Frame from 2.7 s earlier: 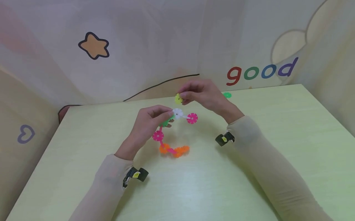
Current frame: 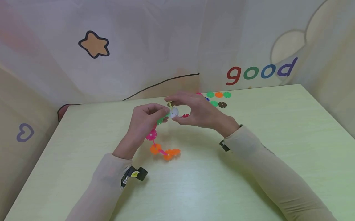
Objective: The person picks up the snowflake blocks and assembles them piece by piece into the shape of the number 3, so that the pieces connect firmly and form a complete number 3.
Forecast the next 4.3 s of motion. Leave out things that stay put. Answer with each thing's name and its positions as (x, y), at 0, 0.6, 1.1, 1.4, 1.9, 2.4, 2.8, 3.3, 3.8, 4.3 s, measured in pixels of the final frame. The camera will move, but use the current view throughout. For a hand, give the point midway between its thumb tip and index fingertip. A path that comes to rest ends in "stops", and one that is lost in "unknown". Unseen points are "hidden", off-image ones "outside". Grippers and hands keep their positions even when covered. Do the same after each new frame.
multicolored snowflake block chain: (174, 112) (173, 113) (173, 114) (175, 115) (174, 116) (175, 116) (176, 116) (177, 116) (178, 119) (178, 119)
yellow snowflake block: (170, 104) (170, 104) (169, 106) (170, 107) (170, 108) (170, 108) (170, 108) (172, 109) (175, 109) (176, 111)
green snowflake block: hidden hidden (181, 98) (181, 98) (180, 98) (182, 101) (179, 101) (180, 93) (176, 98) (175, 102)
left hand: (171, 111) (170, 111) (171, 112) (172, 113) (172, 115) (173, 114) (173, 114) (174, 114) stops
right hand: (173, 111) (173, 110) (183, 84) (183, 89) (183, 97) (183, 103) (181, 99) (182, 92) (178, 97) (176, 99)

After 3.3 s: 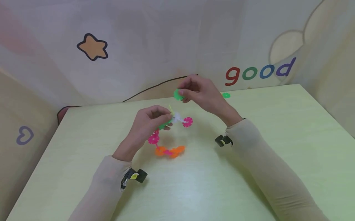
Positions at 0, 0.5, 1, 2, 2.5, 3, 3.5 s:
green snowflake block: (179, 95) (174, 99) (173, 103) (170, 101) (164, 98) (164, 101) (164, 103)
left hand: (173, 116) (175, 117) (175, 117) (172, 114) (170, 111) (168, 108) (165, 106)
right hand: (181, 94) (176, 98) (174, 101) (173, 99) (177, 104) (179, 109) (183, 103)

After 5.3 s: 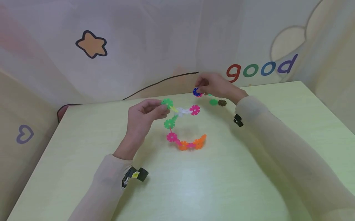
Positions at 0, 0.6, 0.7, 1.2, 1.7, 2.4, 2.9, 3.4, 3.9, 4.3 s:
multicolored snowflake block chain: (180, 112) (182, 114) (183, 114) (183, 115) (182, 116) (180, 116) (178, 117) (177, 119) (178, 118) (180, 118)
blue snowflake block: (197, 92) (169, 87) (167, 90) (165, 95) (165, 95) (168, 94) (168, 96) (167, 96) (167, 97) (169, 99)
right hand: (198, 92) (172, 86) (169, 87) (165, 92) (166, 92) (170, 91) (170, 94) stops

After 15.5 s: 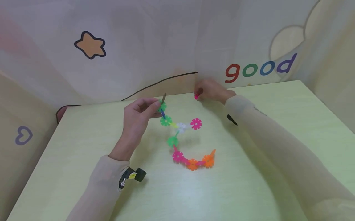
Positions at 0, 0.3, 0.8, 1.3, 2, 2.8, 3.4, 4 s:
green snowflake block: (162, 106) (162, 106) (162, 107) (162, 107) (165, 107) (165, 107) (164, 107) (159, 113)
brown snowflake block: (164, 98) (164, 98) (165, 98) (164, 99) (167, 99) (167, 101) (166, 100) (161, 105)
pink snowflake block: (197, 96) (196, 98) (195, 99) (192, 92) (173, 89) (171, 92) (170, 91) (163, 97)
right hand: (197, 99) (197, 100) (196, 101) (194, 95) (178, 89) (176, 93) (173, 94) (168, 98)

